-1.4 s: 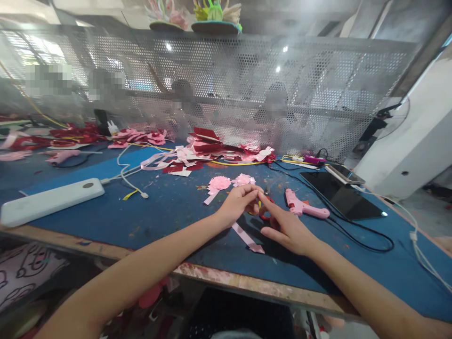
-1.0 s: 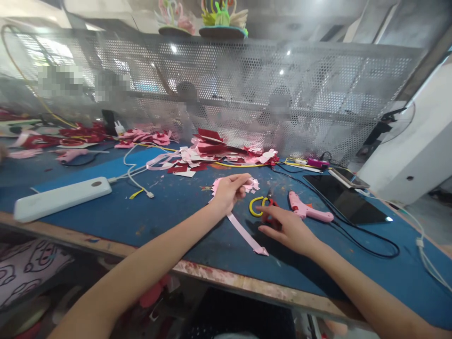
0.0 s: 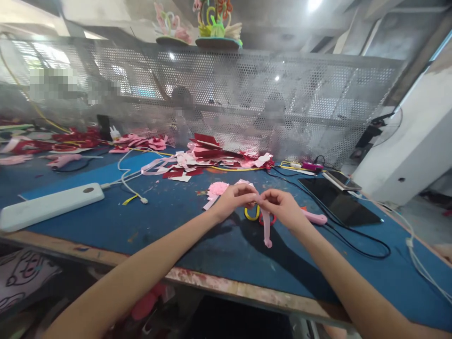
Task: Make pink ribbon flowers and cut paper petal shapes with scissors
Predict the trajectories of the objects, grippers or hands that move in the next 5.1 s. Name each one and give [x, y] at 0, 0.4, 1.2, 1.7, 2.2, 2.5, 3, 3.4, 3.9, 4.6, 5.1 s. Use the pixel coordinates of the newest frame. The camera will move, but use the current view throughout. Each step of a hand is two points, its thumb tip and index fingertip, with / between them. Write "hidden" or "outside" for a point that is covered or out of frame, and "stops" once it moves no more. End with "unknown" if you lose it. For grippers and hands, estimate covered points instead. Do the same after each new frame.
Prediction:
pink ribbon strip: [266, 220] [260, 202] [260, 203] [270, 211] [261, 199] [270, 201] [268, 202] [267, 204] [262, 214] [255, 207] [258, 207]
left hand: [259, 197]/[259, 196] [260, 198]/[256, 197] [261, 200]/[257, 197] [260, 197]/[255, 192] [259, 199]/[251, 188] [261, 206]/[261, 205] [257, 206]/[260, 206] [255, 204]/[258, 206] [258, 200]/[257, 201] [257, 200]/[257, 199] [258, 193]/[259, 202]
right hand: [255, 203]/[260, 204] [260, 203]/[260, 202] [260, 202]/[259, 201] [262, 197]/[260, 201] [262, 201]/[263, 203] [266, 202]/[263, 204] [265, 202]/[264, 206] [262, 202]/[260, 205] stops

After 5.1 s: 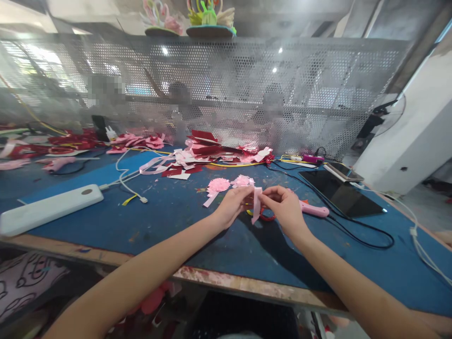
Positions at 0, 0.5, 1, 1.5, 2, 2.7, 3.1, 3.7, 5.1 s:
pink ribbon strip: [257, 202] [252, 197] [255, 194] [261, 196] [259, 196] [247, 203] [247, 202] [246, 202] [256, 193]
left hand: [257, 188]/[258, 196] [258, 189]/[256, 193] [262, 194]/[260, 193] [265, 198]/[265, 198] [262, 195]/[261, 198] stops

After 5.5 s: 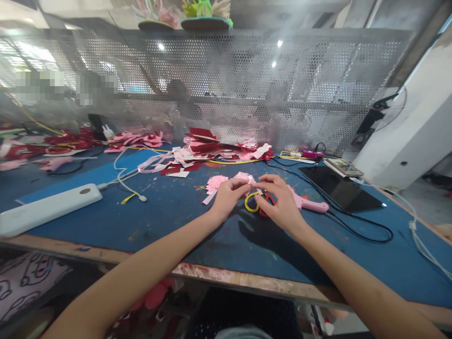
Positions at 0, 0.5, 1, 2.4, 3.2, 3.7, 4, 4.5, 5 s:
pink ribbon strip: [252, 186] [257, 190] [262, 199] [262, 200] [248, 192] [250, 189] [250, 187] [251, 185] [255, 187]
pink hot glue gun: [303, 202] [303, 202] [303, 202] [303, 202] [303, 202] [294, 200] [298, 185] [293, 187] [290, 188]
left hand: [254, 187]/[253, 189] [258, 189]/[256, 189] [258, 189]/[256, 189] [260, 190]/[258, 192] [252, 184]/[249, 191] [246, 182]/[245, 184] [246, 179]/[246, 184] [247, 180]/[245, 182] [250, 182]/[248, 186]
right hand: [258, 195]/[253, 187] [257, 191]/[257, 190] [256, 191]/[257, 191] [260, 189]/[261, 191] [282, 183]/[284, 176] [309, 207]/[305, 204] [300, 189]/[302, 186] [280, 197]/[281, 204] [278, 197]/[279, 204]

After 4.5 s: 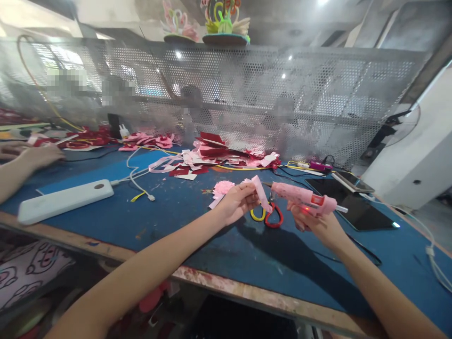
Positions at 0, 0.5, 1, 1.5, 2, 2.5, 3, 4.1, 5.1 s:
pink ribbon strip: [261, 192] [264, 195] [264, 197] [261, 189] [260, 189] [259, 193] [263, 202] [278, 216] [276, 222]
pink hot glue gun: [307, 199] [303, 199] [291, 211] [287, 215] [286, 216] [289, 215] [309, 196] [313, 202] [313, 202]
left hand: [257, 187]/[255, 189] [260, 190]/[258, 193] [258, 189]/[258, 193] [258, 191]/[259, 192] [259, 193]/[258, 194] [255, 188]/[253, 192] [263, 195]/[258, 199] [273, 204]/[272, 205] [274, 209]/[274, 212]
right hand: [290, 208]/[290, 215] [288, 208]/[288, 214] [288, 213]/[289, 215] [292, 214]/[286, 211] [293, 214]/[286, 211] [294, 213]/[287, 210] [296, 196]/[300, 205] [274, 208]/[271, 208] [275, 210]/[272, 207]

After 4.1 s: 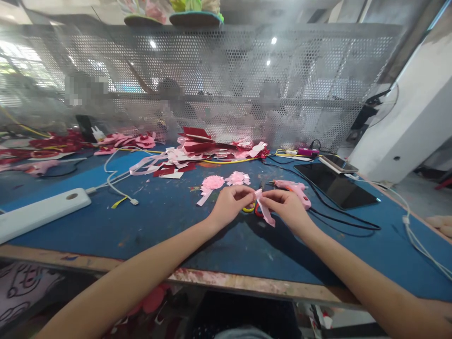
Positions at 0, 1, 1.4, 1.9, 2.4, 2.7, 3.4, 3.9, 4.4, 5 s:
pink ribbon strip: [264, 207] [262, 213] [267, 208] [261, 199] [266, 211] [265, 213] [262, 212] [266, 209] [265, 211] [260, 212]
left hand: [258, 196]/[258, 196] [260, 200]/[260, 203] [262, 199]/[260, 202] [260, 205]/[257, 206] [259, 198]/[255, 201] [258, 200]/[252, 200] [258, 199]/[252, 197] [256, 193]/[256, 192] [262, 198]/[255, 192] [261, 198]/[252, 192]
right hand: [260, 199]/[257, 200] [260, 201]/[258, 199] [265, 199]/[260, 199] [269, 197]/[261, 198] [266, 200]/[261, 201] [262, 202]/[260, 199] [262, 196]/[259, 198] stops

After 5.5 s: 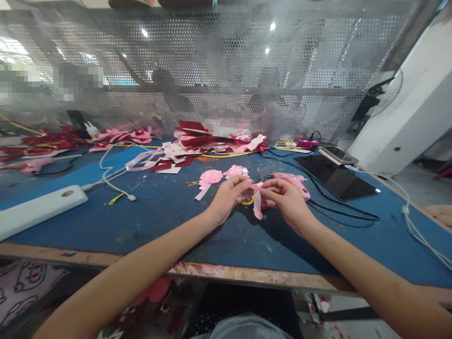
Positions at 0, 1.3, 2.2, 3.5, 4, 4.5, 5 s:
left hand: [255, 182]/[253, 185] [260, 193]/[254, 187] [261, 195]/[257, 191] [252, 182]/[254, 184] [256, 191]/[254, 186] [253, 188]/[251, 187] [249, 185]/[250, 183]
right hand: [259, 190]/[263, 188] [260, 192]/[263, 189] [259, 192]/[257, 193] [258, 191]/[260, 194] [257, 192]/[259, 196] stops

